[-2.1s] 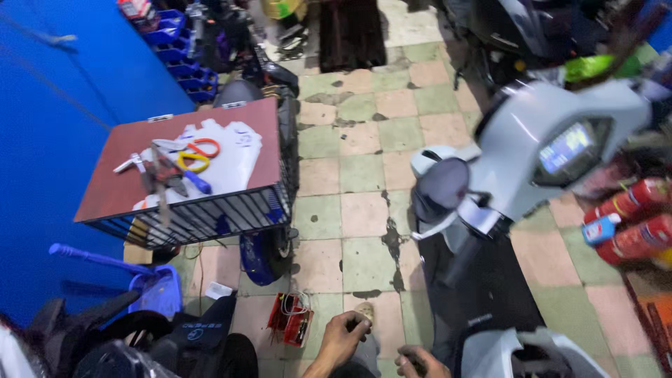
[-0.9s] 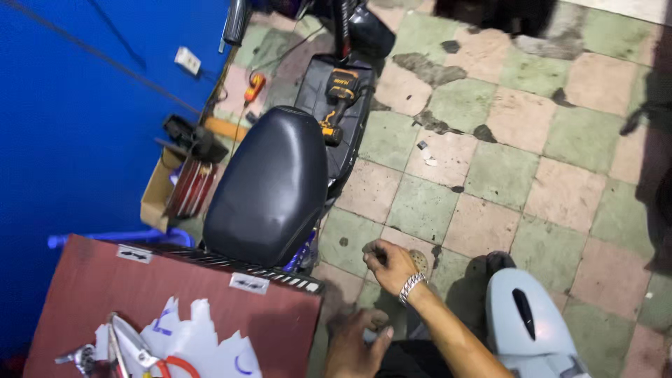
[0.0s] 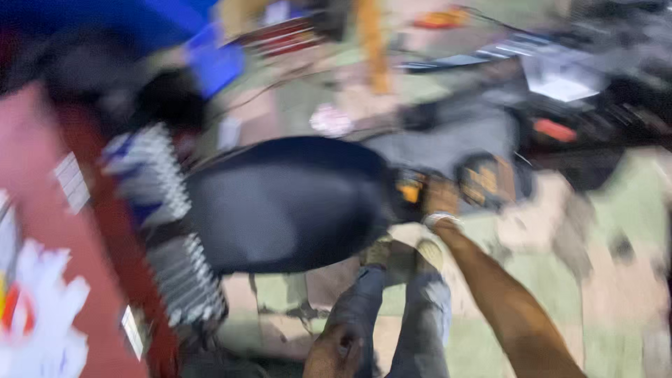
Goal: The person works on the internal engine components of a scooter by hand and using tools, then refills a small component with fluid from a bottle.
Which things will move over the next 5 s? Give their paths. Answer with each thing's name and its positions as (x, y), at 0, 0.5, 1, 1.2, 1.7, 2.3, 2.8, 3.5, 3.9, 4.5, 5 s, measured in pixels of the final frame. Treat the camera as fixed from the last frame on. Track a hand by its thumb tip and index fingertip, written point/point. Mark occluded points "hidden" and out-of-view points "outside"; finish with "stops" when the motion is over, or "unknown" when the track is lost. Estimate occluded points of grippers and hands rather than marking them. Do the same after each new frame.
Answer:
orange and black cordless drill: (446, 189) (402, 253) outside outside outside outside hidden hidden hidden hidden hidden
left hand: (352, 338)/(349, 329) outside outside outside outside outside outside outside outside outside outside
right hand: (421, 188)/(428, 173) (351, 276)/(342, 245) outside/(269, 365) outside outside (105, 371)/(110, 364) outside outside outside outside outside

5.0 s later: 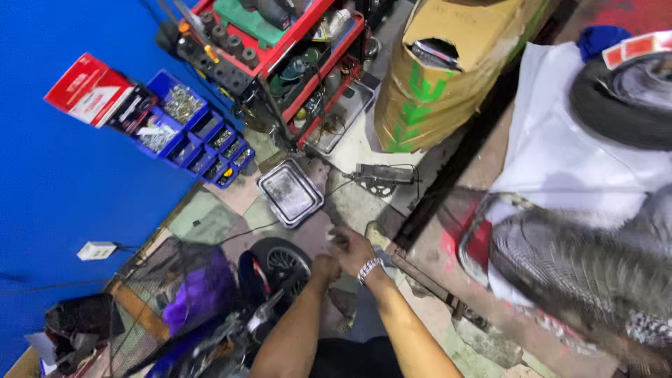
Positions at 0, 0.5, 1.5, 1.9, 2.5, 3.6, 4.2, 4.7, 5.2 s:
oil can body with orange top: hidden hidden hidden hidden (326, 119) (339, 122) stops
left hand: (343, 260)/(337, 258) (341, 164)/(341, 165) (339, 132)/(339, 129) (342, 110)/(340, 106) (334, 123)/(324, 115) (334, 116)/(331, 107) (331, 113)/(334, 103) (327, 116)/(340, 112) (334, 110)/(329, 111)
right hand: (333, 243)/(333, 230) (351, 146)/(356, 142) unknown

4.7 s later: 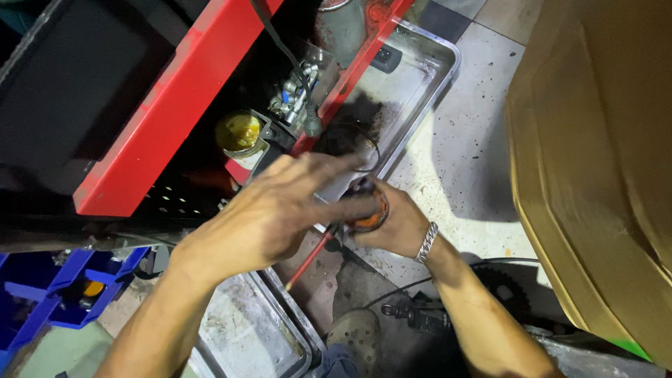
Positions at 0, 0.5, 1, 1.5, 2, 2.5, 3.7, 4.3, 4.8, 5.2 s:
oil can body with orange top: (369, 210) (366, 202) (367, 202) (364, 202) (383, 193) (395, 203) (402, 208) stops
black pump cap with red spout: (355, 202) (333, 191) (309, 201) (314, 200) (325, 193) (339, 211) (332, 210) stops
left hand: (307, 214)/(368, 201) (338, 178)/(318, 181) (310, 191)/(293, 179) (306, 180)/(297, 179) (318, 180)/(316, 181) (331, 207)/(335, 209) (325, 233)/(322, 211) (372, 124)/(369, 103) unknown
right hand: (355, 236)/(355, 193) (351, 228)/(358, 184) (346, 225)/(352, 173) (346, 225)/(354, 177) (375, 220)/(377, 173) (388, 225)/(389, 184) (407, 232)/(406, 178) (412, 185)/(428, 134) (407, 172)/(433, 125) (409, 179)/(434, 134)

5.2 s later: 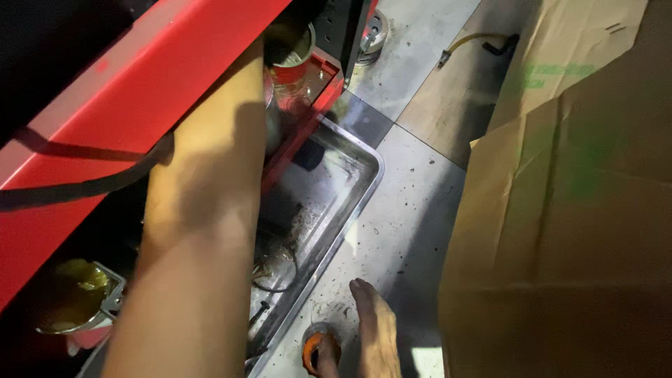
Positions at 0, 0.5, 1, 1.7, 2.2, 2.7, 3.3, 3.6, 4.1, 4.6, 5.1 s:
oil can body with orange top: (318, 350) (318, 350) (318, 350) (323, 355) (326, 364) (327, 376) (328, 370) stops
grey oil bottle with nozzle: hidden hidden (364, 286) (403, 375) outside outside outside outside outside outside outside
left hand: (211, 28)/(196, 11) (286, 6)/outside (383, 297)/(350, 242) outside/(307, 337) outside/(316, 342) outside/(321, 351) stops
right hand: (330, 337)/(359, 282) (324, 351)/(352, 291) (340, 349)/(419, 315) outside/(419, 349) outside/(408, 362) outside/(402, 365) outside/(414, 367) outside/(411, 377) outside outside/(393, 360) outside

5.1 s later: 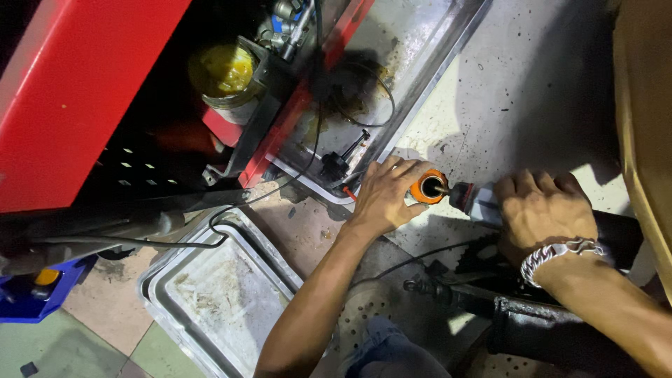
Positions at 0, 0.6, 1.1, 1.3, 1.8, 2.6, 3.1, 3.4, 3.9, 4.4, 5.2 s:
oil can body with orange top: (428, 187) (430, 187) (430, 186) (431, 187) (430, 187) (430, 188) (430, 188) (429, 188) (430, 187) (430, 187) (413, 180)
black pump cap with red spout: (335, 166) (335, 166) (335, 166) (335, 166) (335, 166) (335, 166) (335, 166) (335, 166) (335, 166) (337, 166) (340, 179)
grey oil bottle with nozzle: (522, 214) (522, 214) (524, 214) (523, 213) (522, 212) (521, 214) (522, 215) (513, 211) (516, 189) (496, 182) (496, 182)
left hand: (423, 213)/(428, 163) (423, 212)/(429, 162) (424, 212)/(429, 163) (423, 212)/(429, 164) (424, 213)/(429, 164) (422, 213)/(428, 164) (423, 213)/(429, 165) (423, 213)/(429, 165) (427, 217)/(422, 156) (349, 211)/(349, 155) (346, 190)/(338, 164)
right hand: (501, 227)/(510, 193) (520, 211)/(517, 201) (526, 218)/(523, 202) (519, 216)/(512, 182) (519, 216)/(515, 195) (523, 214)/(521, 212) (525, 216)/(523, 212) (522, 211)/(514, 190) (501, 219)/(515, 168) (489, 271)/(499, 218) (402, 200)/(416, 166)

